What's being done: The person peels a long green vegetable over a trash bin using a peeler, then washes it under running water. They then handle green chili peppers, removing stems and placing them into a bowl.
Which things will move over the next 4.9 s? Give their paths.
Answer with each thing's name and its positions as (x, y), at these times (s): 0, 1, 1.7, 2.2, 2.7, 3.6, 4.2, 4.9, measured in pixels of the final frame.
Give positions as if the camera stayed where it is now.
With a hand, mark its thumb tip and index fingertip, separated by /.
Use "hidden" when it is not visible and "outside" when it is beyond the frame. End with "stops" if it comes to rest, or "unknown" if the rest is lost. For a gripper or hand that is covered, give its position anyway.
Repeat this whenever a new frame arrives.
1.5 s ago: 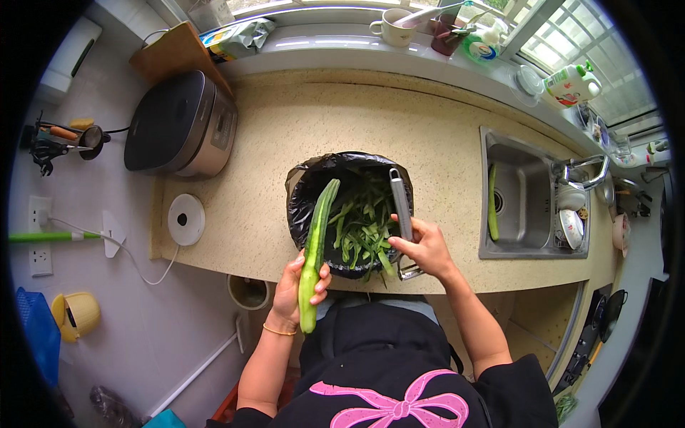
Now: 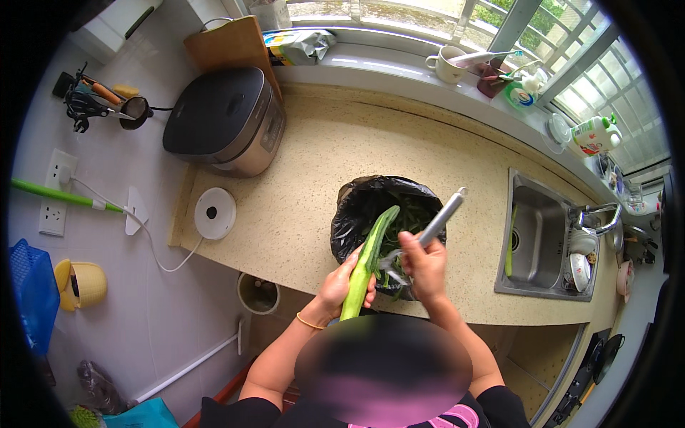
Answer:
long green gourd: (365, 265) (358, 268) (339, 284) (354, 285) (355, 282) (366, 281) (363, 264) (356, 251)
metal vegetable peeler: (425, 238) (383, 233) (427, 191) (393, 209) (394, 202) (416, 206) (394, 214) (382, 236)
left hand: (355, 256)/(372, 246) (349, 261)/(363, 248) (321, 286)/(343, 269) (360, 278)/(366, 255) (355, 272)/(365, 250) (363, 251)/(382, 277) (354, 244)/(377, 267) (343, 229)/(371, 252)
right hand: (405, 236)/(408, 248) (363, 235)/(368, 246) (412, 185)/(415, 199) (375, 209)/(381, 224) (374, 204)/(381, 217) (397, 203)/(400, 217) (378, 213)/(381, 226) (376, 252)/(377, 250)

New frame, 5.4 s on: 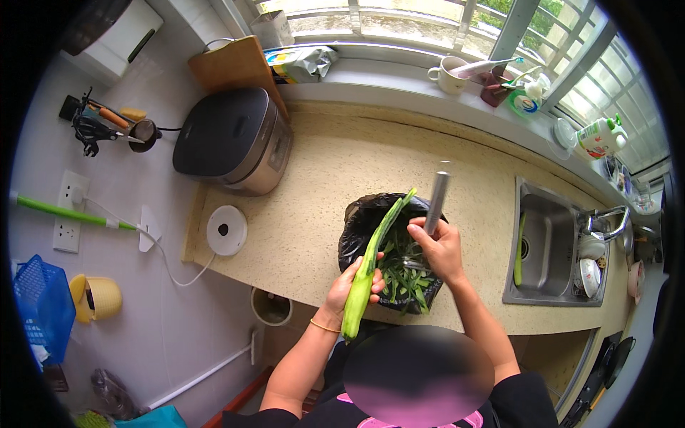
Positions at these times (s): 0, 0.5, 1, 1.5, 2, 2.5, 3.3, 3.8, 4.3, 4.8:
long green gourd: (367, 267) (374, 286) (366, 297) (362, 296) (376, 296) (353, 292) (374, 302) (373, 292) (366, 291) (375, 290)
metal vegetable peeler: (431, 221) (409, 224) (396, 231) (452, 202) (408, 231) (466, 196) (435, 205) (406, 231) (440, 211) (426, 217)
left hand: (360, 257)/(383, 256) (370, 271)/(387, 263) (365, 280)/(371, 261) (355, 292)/(373, 273) (373, 273)/(393, 270) (344, 279)/(373, 272) (369, 286)/(391, 282) (370, 274)/(385, 273) (364, 277)/(378, 262) (372, 275)/(387, 262)
right hand: (413, 226)/(418, 235) (394, 222)/(399, 238) (383, 228)/(389, 244) (436, 194)/(437, 208) (393, 227)/(397, 244) (452, 183)/(450, 202) (422, 199)/(425, 216) (386, 228)/(392, 246) (421, 206)/(423, 223) (412, 209)/(415, 228)

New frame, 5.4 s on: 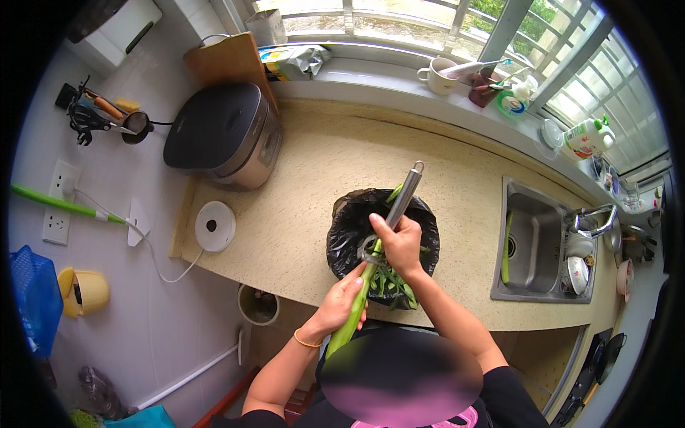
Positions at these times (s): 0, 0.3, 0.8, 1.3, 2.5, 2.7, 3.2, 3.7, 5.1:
long green gourd: (361, 294) (345, 289) (357, 285) (362, 274) (358, 284) (362, 286) (362, 286) (353, 278) (367, 285)
metal vegetable peeler: (393, 217) (432, 206) (386, 229) (382, 243) (414, 217) (398, 228) (396, 224) (414, 227) (414, 215)
left hand: (359, 279)/(367, 262) (341, 278)/(355, 265) (351, 267)/(364, 257) (353, 256)/(371, 264) (353, 264)/(368, 257) (358, 266)/(375, 261) (357, 268)/(372, 261) (350, 258)/(362, 245) (364, 262)/(380, 256)
right hand: (382, 210)/(386, 226) (415, 199)/(417, 216) (370, 229)/(375, 242) (363, 244)/(366, 258) (392, 215)/(397, 234) (382, 224)/(385, 240) (382, 219)/(384, 234) (395, 223)/(404, 241) (395, 214)/(399, 232)

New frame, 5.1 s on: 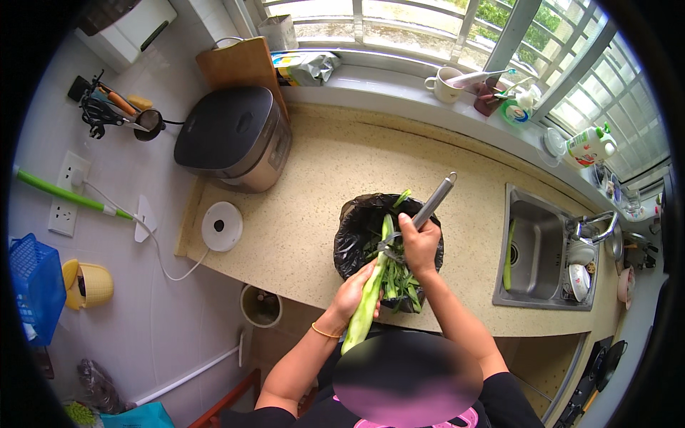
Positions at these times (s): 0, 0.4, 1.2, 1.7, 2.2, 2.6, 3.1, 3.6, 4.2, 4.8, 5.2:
long green gourd: (371, 287) (369, 285) (365, 287) (368, 291) (365, 284) (369, 284) (364, 292) (363, 293) (371, 297) (298, 301) (296, 316)
metal vegetable peeler: (418, 219) (410, 224) (425, 233) (403, 236) (390, 252) (413, 221) (420, 218) (397, 246) (417, 226) (362, 309) (365, 323)
left hand: (369, 264)/(385, 259) (369, 267)/(385, 262) (359, 267)/(378, 260) (366, 277)/(381, 270) (355, 262)/(377, 266) (358, 266)/(380, 262) (361, 286)/(377, 273) (359, 286)/(374, 268) (370, 283)/(387, 274) (293, 265)/(317, 256) (288, 279)/(312, 270)
right hand: (400, 218)/(404, 236) (395, 220)/(398, 236) (405, 228)/(412, 246) (388, 234)/(392, 250) (373, 250)/(377, 265) (398, 218)/(401, 237) (407, 212)/(410, 229) (381, 243)/(385, 257) (404, 219)/(407, 232) (361, 320)/(370, 316) (374, 325)/(372, 320)

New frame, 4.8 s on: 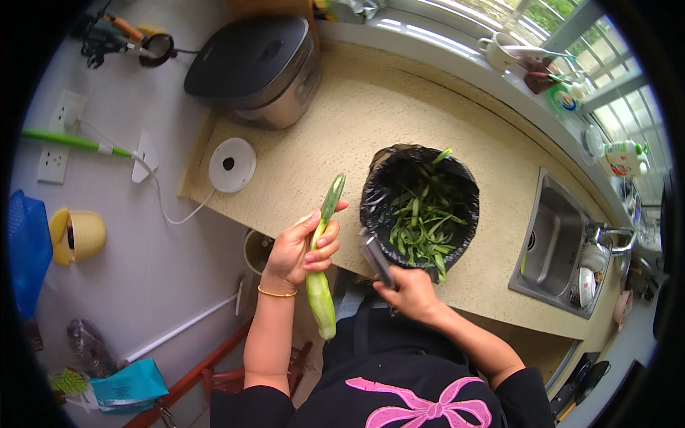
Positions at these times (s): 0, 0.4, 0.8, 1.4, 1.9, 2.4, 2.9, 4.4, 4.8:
long green gourd: (318, 257) (312, 274) (339, 262) (404, 254) (400, 246) (390, 251) (387, 248) (380, 265) (377, 260)
metal vegetable peeler: (383, 272) (378, 285) (418, 250) (468, 212) (463, 202) (469, 184) (467, 184) (472, 185) (462, 199)
left hand: (318, 213)/(347, 206) (308, 229)/(337, 221) (345, 228)/(367, 213) (423, 241)/(432, 217) (414, 234)/(425, 207) (406, 236)/(411, 211) (405, 232)/(410, 205) (398, 243)/(419, 228) (391, 229)/(403, 234)
right hand: (381, 284)/(391, 281) (387, 289)/(386, 283) (407, 262)/(420, 258) (449, 195)/(443, 216) (442, 186)/(442, 208) (447, 171)/(448, 191) (447, 172)/(445, 190) (460, 170)/(457, 185) (442, 185)/(445, 205)

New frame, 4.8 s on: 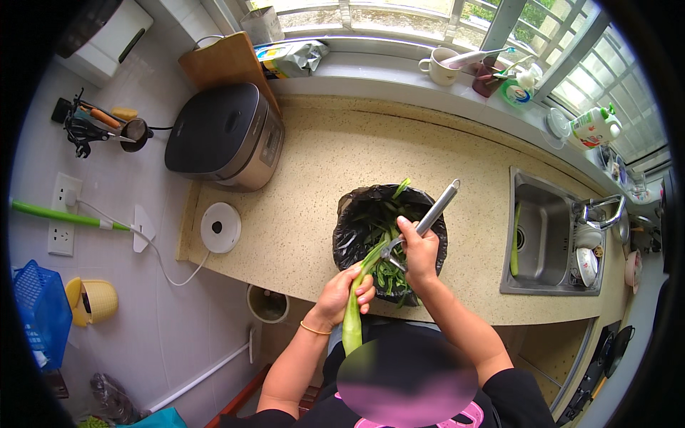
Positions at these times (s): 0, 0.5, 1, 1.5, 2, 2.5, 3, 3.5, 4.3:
long green gourd: (353, 297) (366, 301) (361, 302) (347, 300) (363, 295) (360, 292) (366, 291) (373, 283) (372, 280)
metal vegetable peeler: (422, 227) (426, 217) (434, 209) (440, 208) (430, 216) (439, 211) (432, 218) (411, 239) (433, 219)
left hand: (361, 268)/(372, 270) (374, 282)/(386, 260) (373, 281)/(384, 259) (352, 270)/(374, 260) (374, 276)/(389, 263) (377, 283)/(379, 264) (380, 286)/(374, 268) (384, 283)/(388, 273) (379, 282)/(378, 264)
right hand: (400, 218)/(406, 236) (408, 207)/(412, 222) (416, 201)/(418, 215) (421, 199)/(424, 213) (410, 208)/(415, 229) (420, 205)/(425, 221) (411, 216)/(412, 228) (391, 244)/(388, 249) (417, 209)/(424, 229)

